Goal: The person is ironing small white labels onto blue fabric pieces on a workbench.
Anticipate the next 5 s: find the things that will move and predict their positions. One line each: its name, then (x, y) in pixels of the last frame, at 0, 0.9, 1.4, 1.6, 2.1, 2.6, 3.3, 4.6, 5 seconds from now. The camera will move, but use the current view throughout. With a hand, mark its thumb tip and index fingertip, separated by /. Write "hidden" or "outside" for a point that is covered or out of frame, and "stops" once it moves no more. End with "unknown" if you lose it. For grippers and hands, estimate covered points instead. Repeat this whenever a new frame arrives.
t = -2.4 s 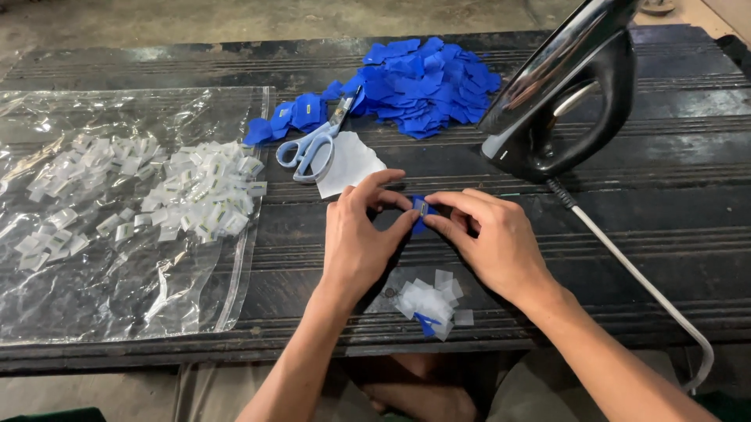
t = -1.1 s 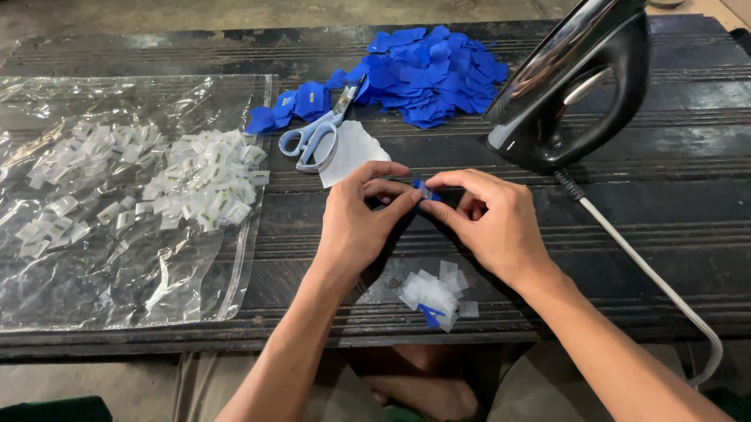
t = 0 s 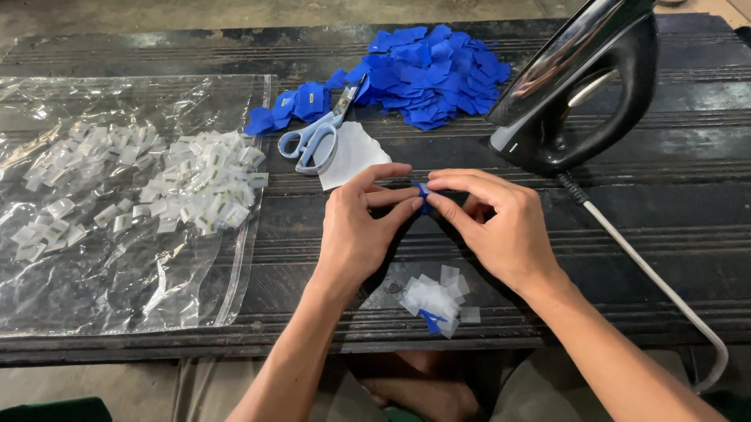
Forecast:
blue fabric piece with yellowish label: (422, 197) (420, 183) (420, 182) (415, 178) (331, 114) (289, 101) (285, 103) (287, 97) (287, 97)
clear label backing film: (425, 191) (450, 285) (445, 293) hidden hidden hidden hidden hidden hidden
left hand: (417, 200)/(411, 168) (404, 197)/(399, 170) (403, 197)/(398, 172) (400, 192)/(400, 174) (323, 123)/(326, 114) (304, 111)/(304, 103) (291, 100)/(299, 97) (417, 149)/(419, 132) (418, 148)/(417, 122)
right hand: (433, 195)/(429, 187) (456, 284)/(454, 279) (443, 298)/(440, 284) (439, 247)/(432, 242) (441, 216)/(438, 207) stops

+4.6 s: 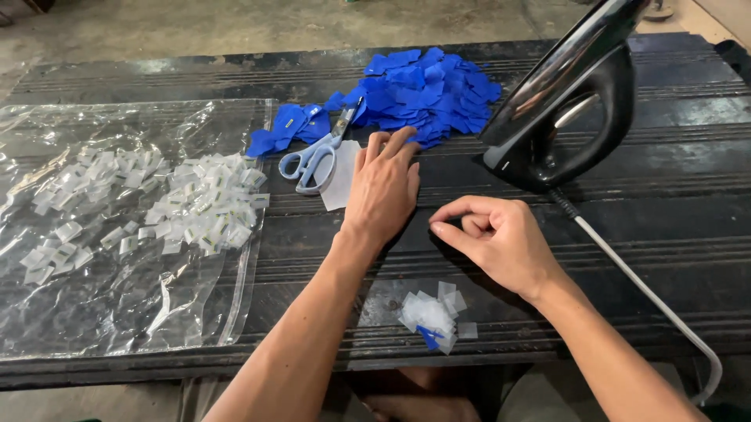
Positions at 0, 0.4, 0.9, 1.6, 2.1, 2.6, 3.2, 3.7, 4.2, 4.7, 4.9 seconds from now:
blue fabric piece with pointed end: hidden hidden (395, 125) (438, 207) (426, 230) stops
left hand: (414, 167)/(416, 151) (414, 167)/(413, 142) (408, 156)/(408, 132) (418, 212)/(425, 205) (391, 197)/(399, 190) (382, 194)/(393, 193) (306, 215)/(279, 201) (294, 205)/(245, 190) (259, 213)/(240, 201) (247, 202)/(229, 186) (270, 194)/(260, 188)
right hand: (437, 229)/(434, 225) (438, 229)/(433, 223) (438, 230)/(434, 226) (450, 211)/(445, 197) (432, 219)/(426, 200) (433, 224)/(429, 219) (439, 213)/(434, 212) stops

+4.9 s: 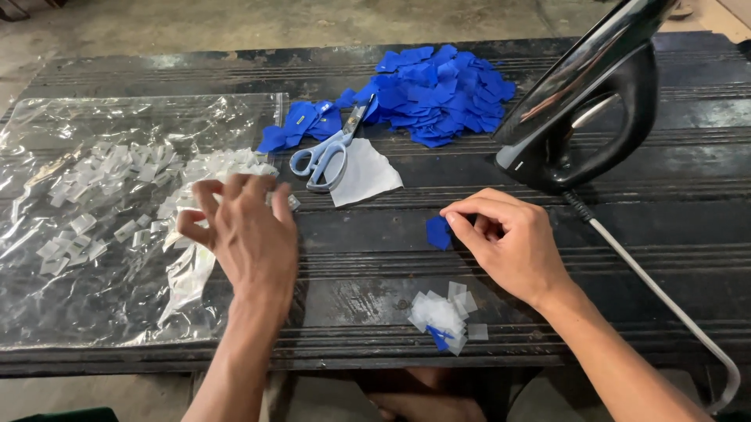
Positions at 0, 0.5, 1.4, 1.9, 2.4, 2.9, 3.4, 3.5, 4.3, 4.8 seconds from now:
small translucent white label: hidden (291, 197) (414, 202) (441, 213) (445, 212) (441, 216) stops
left hand: (280, 191)/(271, 185) (295, 198)/(292, 203) (418, 208)/(410, 185) (440, 220)/(436, 205) (443, 214)/(439, 197) (436, 235)/(422, 217) (436, 237)/(425, 221) (434, 238)/(426, 221) (432, 236)/(425, 220) (431, 228)/(420, 217)
right hand: (449, 214)/(445, 214) (452, 215)/(447, 214) (451, 221)/(444, 208) (448, 224)/(442, 202) (450, 222)/(449, 204) (448, 227)/(447, 204) (441, 229)/(443, 206) (441, 230)/(442, 206) (460, 218)/(449, 197) (466, 215)/(452, 198)

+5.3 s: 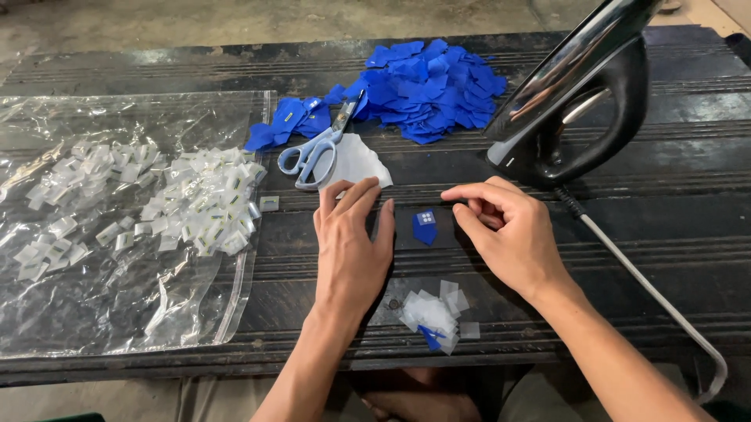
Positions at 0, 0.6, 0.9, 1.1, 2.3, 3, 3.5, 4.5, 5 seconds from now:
torn white paper sheet: (354, 165) (357, 166) (411, 163) (437, 200) (430, 230) stops
black and chrome clothes iron: (574, 98) (574, 98) (574, 98) (574, 98) (574, 98) (574, 98) (574, 94) (550, 146) (558, 199)
left hand: (389, 204)/(383, 194) (393, 205)/(382, 183) (435, 229)/(435, 192) (461, 265)/(461, 231) (436, 250)/(409, 206) (434, 251)/(409, 207) (441, 249)/(412, 205) stops
right hand: (459, 211)/(444, 197) (457, 207)/(443, 196) (490, 170)/(459, 164) (476, 182)/(472, 164) (447, 227)/(448, 207) (533, 181)/(544, 178) (599, 127)/(611, 130) (520, 96)/(589, 122) (496, 177)/(571, 168)

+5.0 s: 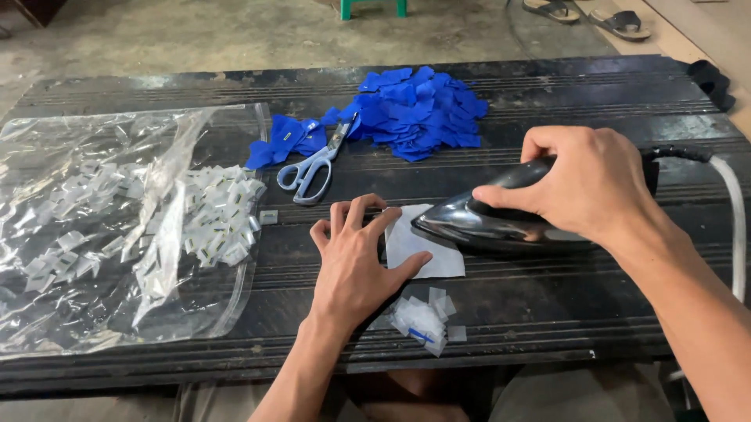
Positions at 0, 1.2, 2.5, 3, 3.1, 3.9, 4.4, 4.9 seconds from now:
black and chrome clothes iron: (530, 209) (526, 208) (534, 173) (533, 106) (535, 106) (552, 111) stops
left hand: (428, 258)/(402, 216) (428, 257)/(403, 216) (428, 257)/(401, 216) (428, 256)/(401, 216) (428, 256)/(401, 216) (433, 249)/(403, 205) (442, 275)/(422, 247) (441, 275)/(422, 248)
right hand: (476, 190)/(542, 182) (471, 191)/(536, 183) (503, 141)/(556, 150) (581, 60)/(595, 115) (592, 61)/(596, 112) (627, 152)/(628, 164) (494, 186)/(484, 171) (503, 179)/(490, 167)

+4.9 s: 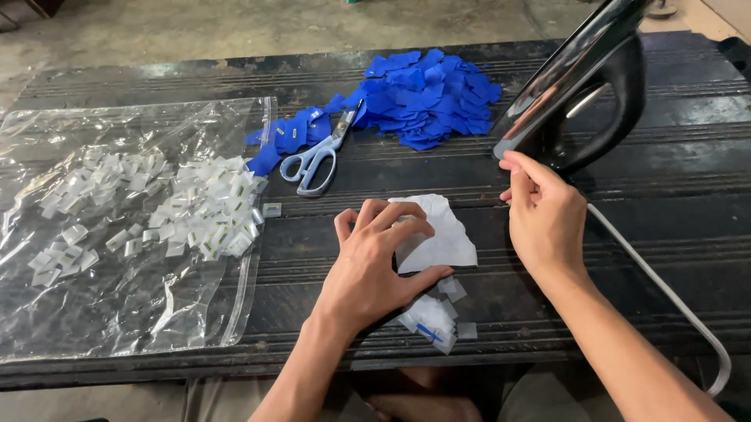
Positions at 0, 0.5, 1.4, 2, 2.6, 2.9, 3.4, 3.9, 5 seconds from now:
blue fabric piece with pointed end: hidden hidden (421, 231) (420, 226) (420, 226) (420, 224) (419, 224) (423, 223) (423, 216)
small translucent white label: hidden hidden (426, 221) (422, 217) (422, 217) (422, 217) (420, 216) (422, 214) (425, 206)
torn white paper sheet: (432, 233) (426, 229) (412, 203) (354, 174) stops
left hand: (451, 271)/(431, 243) (435, 255)/(426, 241) (403, 210)/(400, 209) (371, 218)/(371, 202) (374, 231)/(366, 179) (421, 233)/(420, 210) (428, 243)/(405, 216) (422, 232)/(416, 216) (416, 211)/(412, 199)
right hand: (518, 168)/(503, 156) (522, 176)/(501, 175) (447, 235)/(430, 232) (445, 233)/(433, 235) (445, 236)/(434, 236) (444, 229)/(433, 227) (429, 220)/(422, 203) (429, 222)/(421, 201) (426, 216)/(430, 205)

